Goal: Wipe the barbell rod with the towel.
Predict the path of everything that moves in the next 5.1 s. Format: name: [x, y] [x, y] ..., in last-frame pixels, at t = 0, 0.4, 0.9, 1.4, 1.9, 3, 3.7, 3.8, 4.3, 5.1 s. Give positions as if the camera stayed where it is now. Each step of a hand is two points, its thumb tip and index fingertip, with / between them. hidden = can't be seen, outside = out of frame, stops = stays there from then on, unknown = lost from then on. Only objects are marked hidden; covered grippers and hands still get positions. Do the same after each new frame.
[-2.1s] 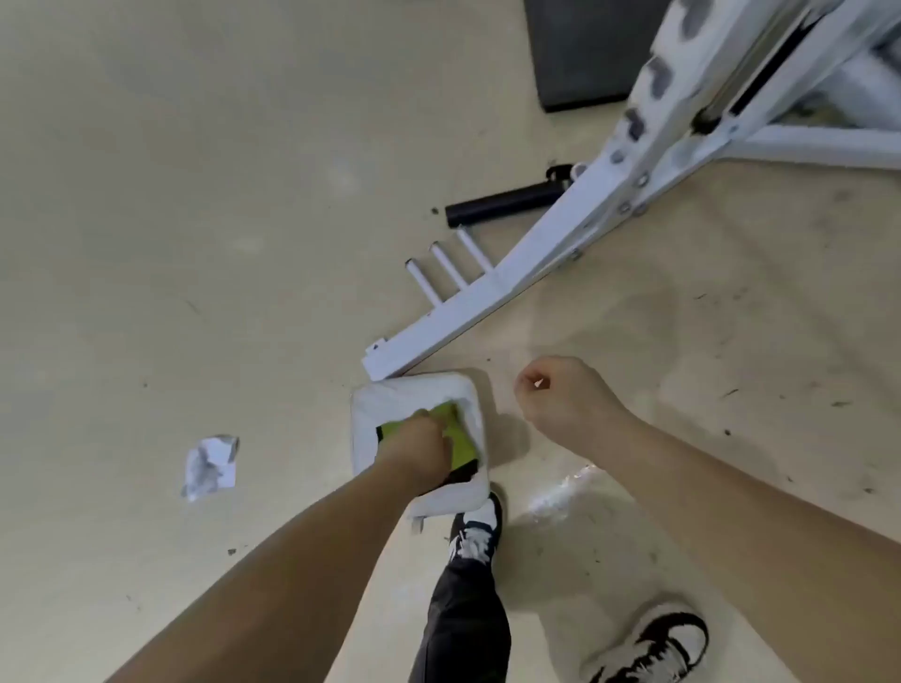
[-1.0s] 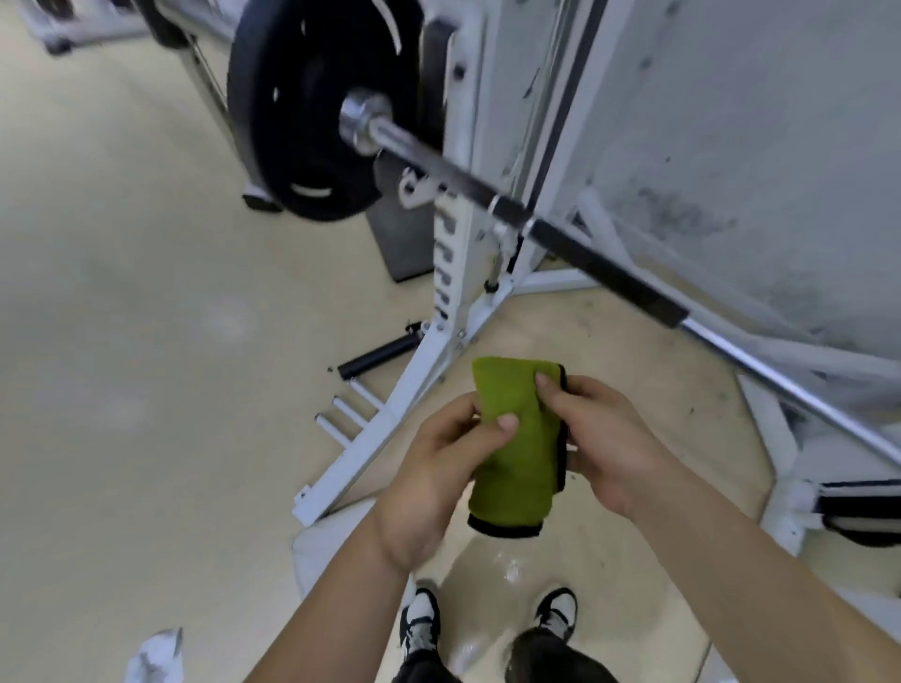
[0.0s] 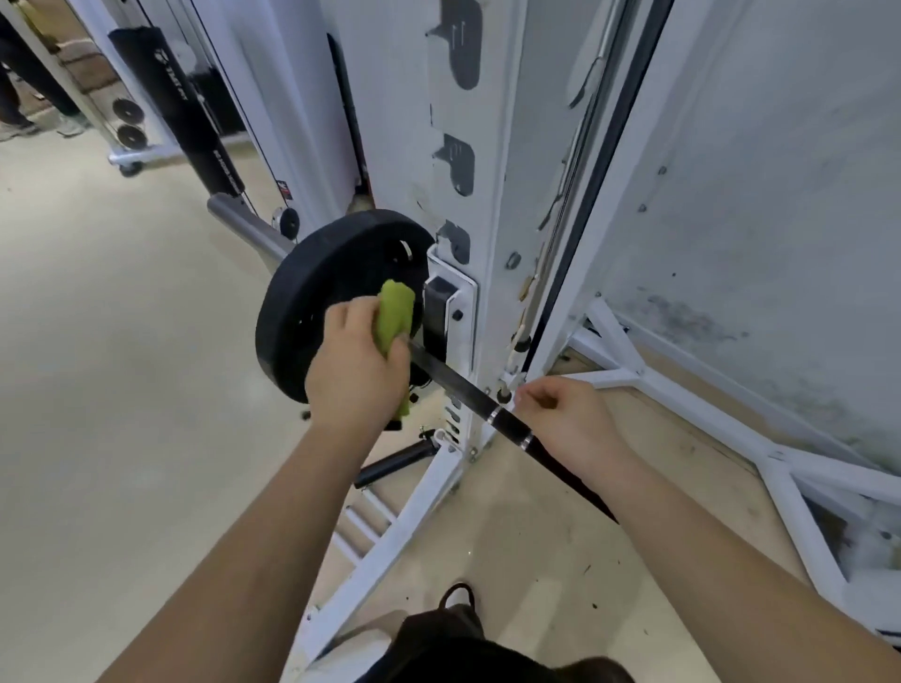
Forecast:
green towel with black trim: [393, 335] [414, 344] [415, 342] [479, 395] [499, 408] [579, 494] [650, 541] [611, 515] [527, 498] [591, 423]
left hand: [406, 341]/[389, 315] [402, 365]/[401, 336] [402, 377]/[405, 365] [457, 416]/[473, 398] [481, 387]/[481, 373] [554, 462]/[560, 444] [640, 537]/[647, 513] [565, 477]/[567, 453] [502, 453]/[503, 458] [587, 438]/[590, 437]
right hand: [518, 394]/[512, 409] [481, 403]/[490, 418] [481, 403]/[488, 413] [585, 438]/[583, 445] [568, 477]/[574, 477] [652, 567]/[647, 544] [698, 558]/[671, 544] [675, 535]/[660, 513] [580, 476]/[572, 471] [711, 519]/[688, 500]

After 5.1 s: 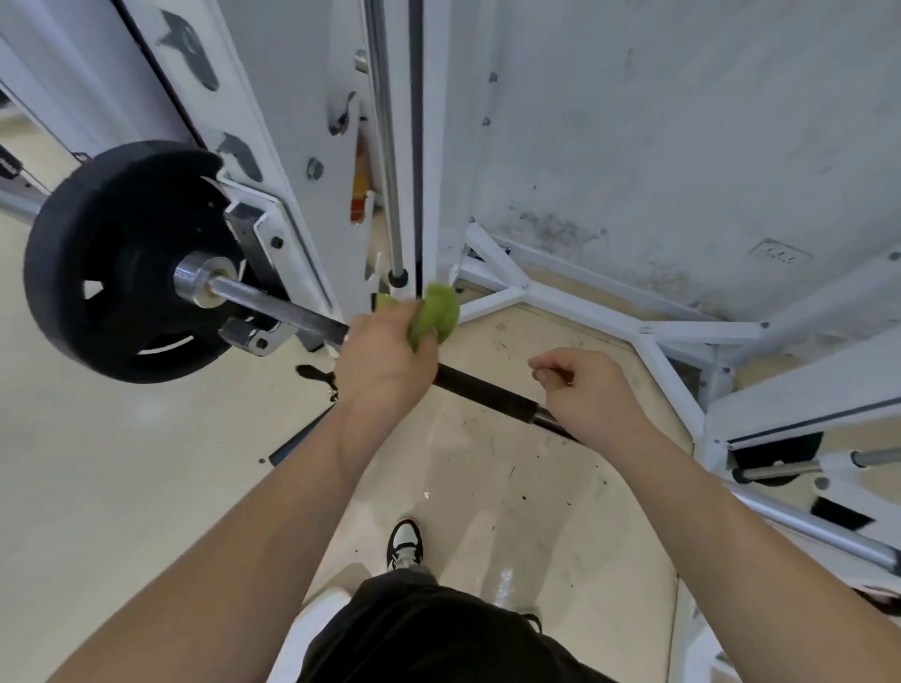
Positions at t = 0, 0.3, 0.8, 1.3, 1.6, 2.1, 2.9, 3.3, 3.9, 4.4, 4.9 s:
green towel with black trim: [427, 315] [484, 370] [559, 384] [694, 448] [717, 450] outside [885, 544] [659, 435] [553, 391] [708, 447] [777, 490]
left hand: [425, 330]/[430, 330] [483, 391]/[496, 374] [557, 396]/[548, 393] [707, 488]/[699, 464] [725, 487]/[705, 458] [885, 589]/outside [811, 565]/[855, 514] [662, 490]/[672, 448] [548, 421]/[552, 392] [719, 478]/[701, 468] [749, 528]/[762, 474]
right hand: [548, 373]/[528, 364] [644, 412]/[624, 399] [719, 504]/[725, 447] [837, 578]/[856, 520] outside outside outside [873, 571]/[864, 547] [727, 478]/[710, 451] [891, 596]/[899, 553] outside

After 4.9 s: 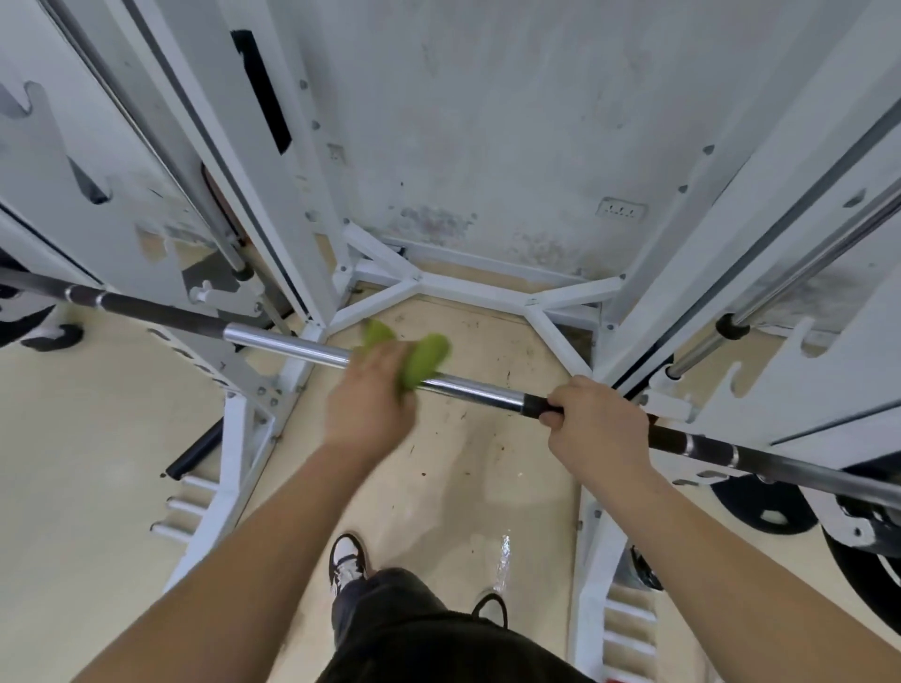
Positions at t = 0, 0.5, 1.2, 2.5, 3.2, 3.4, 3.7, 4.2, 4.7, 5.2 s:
green towel with black trim: [412, 356] [420, 405] [423, 417] [522, 326] [557, 386] [584, 397] [613, 395] [702, 419] [716, 425] [687, 408]
left hand: [388, 391]/[399, 344] [412, 413]/[399, 380] [396, 396]/[415, 383] [529, 347]/[528, 326] [543, 413]/[549, 391] [551, 420]/[561, 381] [612, 416]/[597, 398] [681, 448]/[687, 418] [694, 476]/[704, 435] [687, 449]/[682, 422]
right hand: [547, 411]/[551, 415] [480, 374]/[486, 353] [462, 357]/[463, 353] [599, 427]/[599, 422] [601, 427]/[601, 422] [632, 436]/[630, 418] [746, 459]/[744, 461] [744, 457]/[741, 454] stops

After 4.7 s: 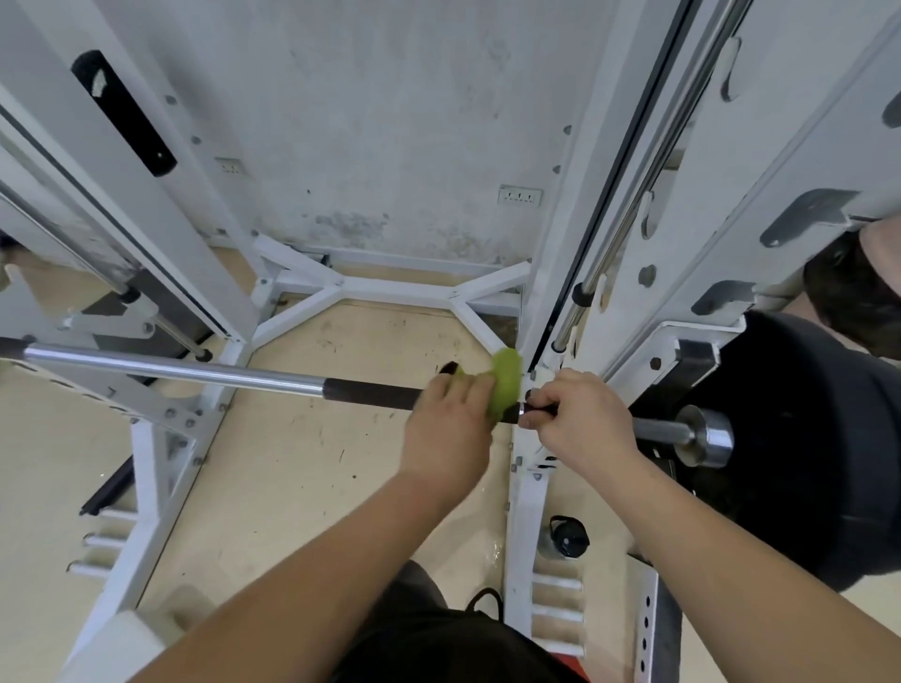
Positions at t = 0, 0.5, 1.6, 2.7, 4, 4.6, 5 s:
green towel with black trim: [497, 384] [470, 372] [611, 410] [670, 417] [540, 407] [647, 416] [654, 418]
left hand: [481, 436]/[486, 396] [470, 411]/[468, 386] [591, 449]/[589, 425] [663, 458]/[651, 439] [532, 415]/[519, 408] [614, 451]/[649, 433] [630, 454]/[658, 440]
right hand: [524, 412]/[526, 409] [524, 410]/[524, 407] [802, 394]/[805, 371] [808, 419]/[838, 375] [636, 469]/[635, 455] [811, 452]/[844, 400] [834, 461]/[839, 404]

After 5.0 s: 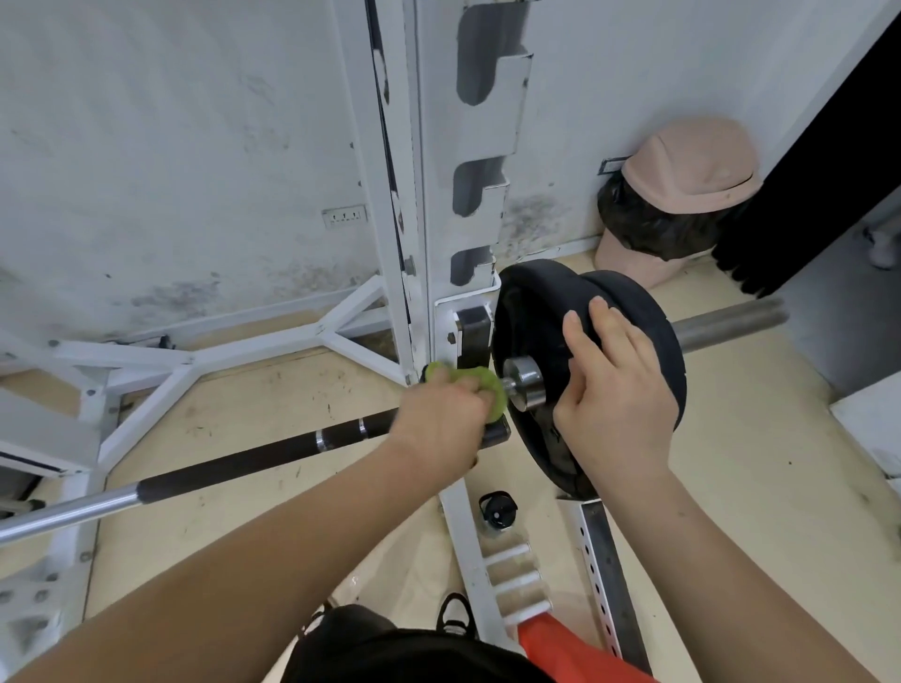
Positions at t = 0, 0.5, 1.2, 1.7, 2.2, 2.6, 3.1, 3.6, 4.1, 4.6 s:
green towel with black trim: [473, 384] [463, 389] [315, 411] [323, 413] [330, 409] [386, 407] [486, 381] [434, 403] [409, 419] [344, 430]
left hand: [464, 425]/[484, 402] [434, 428]/[446, 406] [306, 422]/[308, 421] [303, 448]/[313, 425] [328, 428]/[327, 416] [379, 435]/[396, 399] [479, 412]/[499, 393] [406, 429]/[442, 406] [389, 426]/[404, 410] [334, 434]/[344, 423]
right hand: [590, 367]/[577, 321] [560, 379]/[556, 331] [424, 430]/[421, 421] [382, 422]/[392, 423] [430, 418]/[425, 415] [486, 437]/[488, 415] [521, 441]/[500, 403] [475, 438]/[487, 438] [469, 435]/[494, 425] [440, 428]/[446, 407]

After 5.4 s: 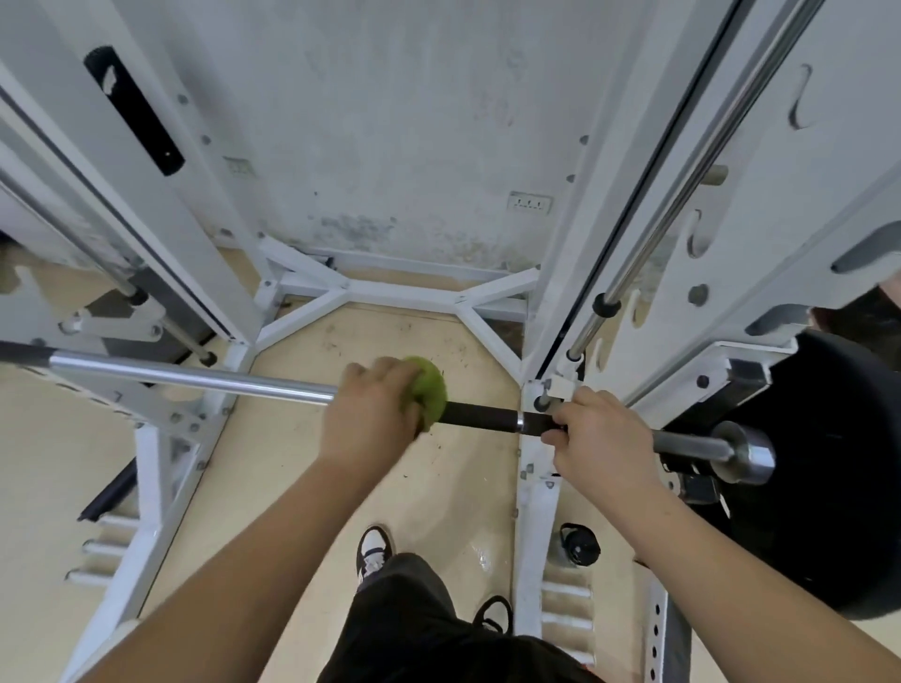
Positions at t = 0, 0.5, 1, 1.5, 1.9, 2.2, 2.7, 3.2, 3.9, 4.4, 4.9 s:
green towel with black trim: [422, 390] [416, 390] [522, 430] [446, 425] [395, 426] [500, 435] [588, 389] [534, 411] [324, 414] outside outside
left hand: [404, 405]/[415, 382] [421, 434]/[422, 404] [519, 469]/[528, 433] [454, 436]/[450, 414] [402, 424]/[397, 407] [487, 435]/[500, 423] [608, 421]/[593, 408] [532, 429]/[520, 416] [304, 394]/[311, 386] outside outside
right hand: [551, 429]/[558, 429] [549, 425]/[557, 424] [555, 429]/[563, 434] [550, 426]/[558, 427] [617, 458]/[609, 452] [621, 469]/[620, 472] [663, 494]/[664, 482] [642, 444]/[623, 437] [294, 391]/[309, 396] outside outside

